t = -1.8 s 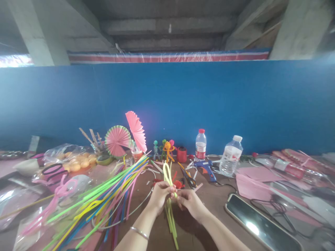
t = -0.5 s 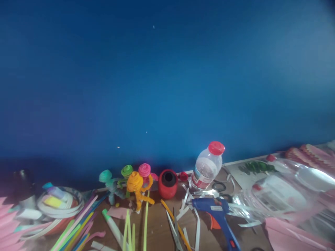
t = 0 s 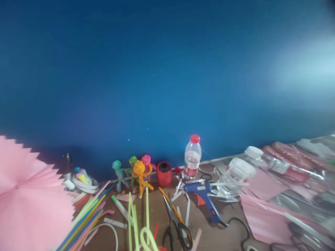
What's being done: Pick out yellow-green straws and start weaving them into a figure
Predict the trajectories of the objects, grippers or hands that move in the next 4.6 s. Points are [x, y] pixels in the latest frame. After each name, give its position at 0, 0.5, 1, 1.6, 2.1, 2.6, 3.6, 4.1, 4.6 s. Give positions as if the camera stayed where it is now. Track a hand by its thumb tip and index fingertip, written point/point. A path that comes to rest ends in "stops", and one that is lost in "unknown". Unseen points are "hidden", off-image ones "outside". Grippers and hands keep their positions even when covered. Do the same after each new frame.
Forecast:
yellow-green pipe cleaner: hidden [160, 249] outside outside outside outside outside outside outside
yellow-green pipe cleaner: [148, 216] [148, 216] [148, 216] [148, 216] [148, 216] [148, 216] [148, 216] [148, 216] [148, 233]

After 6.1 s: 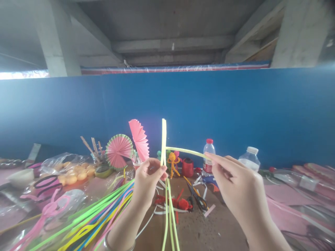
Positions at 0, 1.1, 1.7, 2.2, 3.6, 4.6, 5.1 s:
yellow-green pipe cleaner: [164, 145] hidden [166, 197] [186, 197] [171, 198] [171, 204] [171, 203]
yellow-green pipe cleaner: [202, 155] [170, 166] [165, 165] [173, 166] [173, 164] [171, 163] [167, 163]
left hand: [165, 166]/[159, 167] [172, 169]/[164, 166] [165, 164]/[162, 164] [168, 165]/[165, 167] [169, 167]/[163, 166] [172, 170]/[170, 170] [169, 169]/[167, 171]
right hand: [217, 166]/[208, 155] [179, 173]/[181, 168] [187, 174]/[186, 169] [199, 160]/[196, 157] [178, 170]/[174, 171] [174, 175]/[173, 177] [171, 177]/[172, 174]

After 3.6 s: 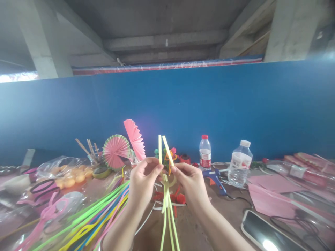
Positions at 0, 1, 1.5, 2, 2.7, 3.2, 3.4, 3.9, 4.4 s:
yellow-green pipe cleaner: [166, 194] [166, 199] [167, 199] [163, 193] [164, 213] [166, 221] [167, 226] [162, 231] [165, 217]
yellow-green pipe cleaner: [167, 162] [166, 160] [162, 161] [145, 156] [140, 158] [152, 160] [150, 159] [159, 153] [153, 155]
left hand: [163, 165]/[158, 163] [166, 167]/[165, 167] [164, 166]/[162, 168] [148, 159]/[147, 162] [145, 160]/[145, 162] [154, 164]/[156, 168] [152, 163]/[154, 167] [160, 164]/[164, 164] [159, 166]/[161, 169]
right hand: [172, 167]/[170, 168] [168, 172]/[168, 174] [166, 174]/[167, 171] [157, 185]/[154, 187] [161, 179]/[155, 188] [165, 180]/[152, 195] [165, 180]/[160, 196] [168, 177]/[165, 189] [165, 179]/[164, 196]

